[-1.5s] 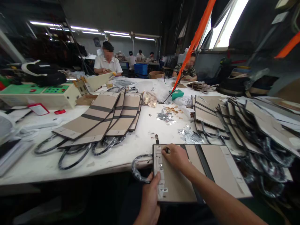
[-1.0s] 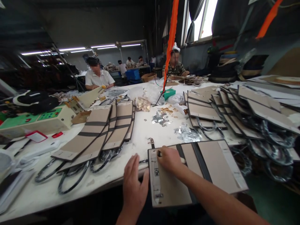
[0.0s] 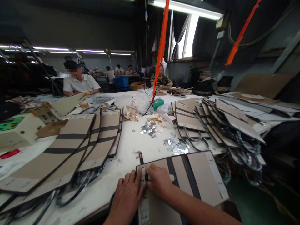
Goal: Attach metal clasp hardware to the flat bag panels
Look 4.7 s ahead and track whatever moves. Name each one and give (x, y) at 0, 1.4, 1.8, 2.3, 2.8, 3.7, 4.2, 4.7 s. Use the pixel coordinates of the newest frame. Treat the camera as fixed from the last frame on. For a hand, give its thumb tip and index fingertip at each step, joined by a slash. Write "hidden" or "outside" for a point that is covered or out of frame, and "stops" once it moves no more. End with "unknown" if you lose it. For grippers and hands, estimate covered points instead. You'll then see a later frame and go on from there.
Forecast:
beige bag panel with black stripes and handles: (184, 187) (181, 195) (181, 196) (182, 195) (185, 194) (181, 191) (178, 190) (178, 191)
wooden-handled hand tool: (170, 178) hidden hidden hidden (149, 166) (143, 157) (137, 167) (134, 170)
left hand: (141, 184)/(141, 169) (144, 187)/(141, 171) (145, 188)/(140, 171) (138, 173)/(137, 173) (142, 170)/(139, 176) (141, 170)/(136, 175) (141, 171)/(136, 175) (140, 171)/(138, 176)
right hand: (148, 182)/(146, 177) (146, 170)/(147, 173) (147, 171)/(148, 173) (147, 172)/(147, 171) (147, 170)/(148, 171) (144, 142)/(148, 151) (132, 150)/(139, 158) (127, 155)/(133, 164)

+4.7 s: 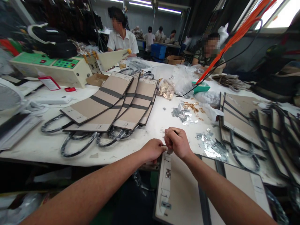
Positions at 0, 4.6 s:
left hand: (166, 148)/(164, 153) (97, 91)/(92, 88)

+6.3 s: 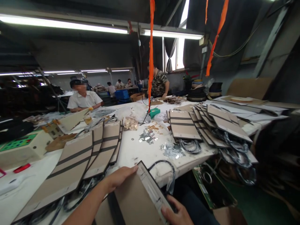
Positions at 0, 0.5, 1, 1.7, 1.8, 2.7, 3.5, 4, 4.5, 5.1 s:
beige bag panel with black stripes and handles: (117, 206) outside outside outside outside outside outside stops
wooden-handled hand tool: hidden hidden hidden (161, 181) (160, 180) (159, 182) hidden hidden (152, 167) (152, 171)
small silver backing plate: hidden hidden hidden hidden hidden hidden hidden (168, 155) (152, 176) (154, 177)
left hand: (139, 165)/(140, 178) (141, 178)/(145, 168) (151, 176)/(153, 166) (148, 180)/(150, 175) (150, 187)/(150, 176) (149, 187)/(150, 175) (152, 190)/(150, 176) stops
right hand: (165, 206)/(160, 199) (167, 221)/(164, 218) (174, 212)/(176, 219) (155, 179)/(154, 174) (156, 180)/(153, 174) (155, 181)/(151, 173) (169, 157)/(169, 157) (169, 158)/(168, 158) (152, 174)/(149, 177) (153, 174)/(151, 176)

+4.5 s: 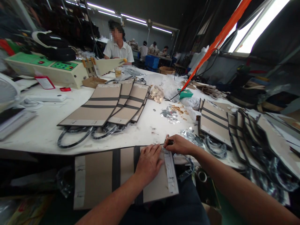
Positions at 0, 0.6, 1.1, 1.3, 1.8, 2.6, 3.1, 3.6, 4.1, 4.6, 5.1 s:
beige bag panel with black stripes and handles: (127, 177) (126, 175) (126, 164) (128, 160) (131, 163) (128, 165) (128, 154) (128, 153) (127, 162) stops
wooden-handled hand tool: (171, 142) (167, 145) (168, 143) (171, 140) (171, 139) (169, 138) (174, 133) hidden hidden hidden (177, 150)
small silver backing plate: (165, 149) (164, 150) (163, 148) (164, 145) (164, 145) (164, 143) (166, 139) (166, 143) stops
small slotted metal clasp washer: hidden hidden hidden hidden hidden hidden hidden hidden hidden (171, 120) (169, 158)
left hand: (162, 160)/(163, 147) (162, 160)/(163, 147) (157, 146)/(153, 145) (160, 142)/(156, 140) (169, 191)/(171, 158) (166, 195)/(172, 163) (163, 170)/(167, 162) (161, 166)/(167, 162) (161, 187)/(168, 164) (163, 192)/(169, 164) (164, 197)/(172, 164)
right hand: (169, 148)/(165, 149) (167, 148)/(164, 149) (167, 147)/(164, 146) (168, 144)/(165, 143) (168, 143)/(167, 143) (168, 141)/(166, 141) (169, 136)/(169, 136) (170, 121)/(170, 121) (171, 123)/(171, 122) (172, 122)/(172, 122) (171, 158)/(171, 157)

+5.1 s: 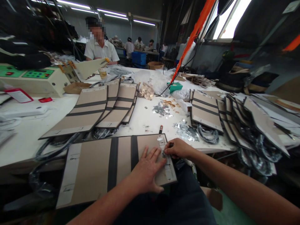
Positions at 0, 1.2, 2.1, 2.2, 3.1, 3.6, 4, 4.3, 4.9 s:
wooden-handled hand tool: (170, 145) (167, 148) (179, 136) (173, 132) (161, 131) (155, 131) (155, 134) (155, 131) (160, 128)
left hand: (163, 192)/(167, 159) (162, 192)/(168, 158) (163, 193)/(167, 158) (163, 194)/(168, 158) (164, 193)/(167, 158) (163, 190)/(166, 157) (162, 192)/(166, 156) (162, 186)/(166, 156) (162, 189)/(167, 156)
right hand: (166, 153)/(165, 153) (166, 152)/(164, 151) (173, 120)/(176, 129) (179, 113)/(181, 123) (162, 118)/(165, 128) (157, 121)/(160, 134) (151, 130)/(156, 141) (160, 121)/(161, 134) (164, 119)/(165, 131)

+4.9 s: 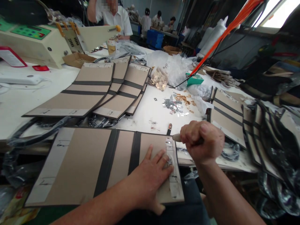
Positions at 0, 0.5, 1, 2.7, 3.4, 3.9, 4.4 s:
beige bag panel with black stripes and handles: (118, 167) (120, 168) (121, 169) (120, 178) outside outside outside
wooden-handled hand tool: (178, 137) (177, 142) (185, 162) hidden hidden hidden hidden
left hand: (165, 211)/(175, 168) (166, 212)/(176, 169) (166, 216)/(176, 170) (166, 223)/(170, 177) outside unknown
right hand: (188, 126)/(184, 142) (183, 127)/(183, 143) (203, 141)/(201, 153) (184, 178)/(181, 178) unknown

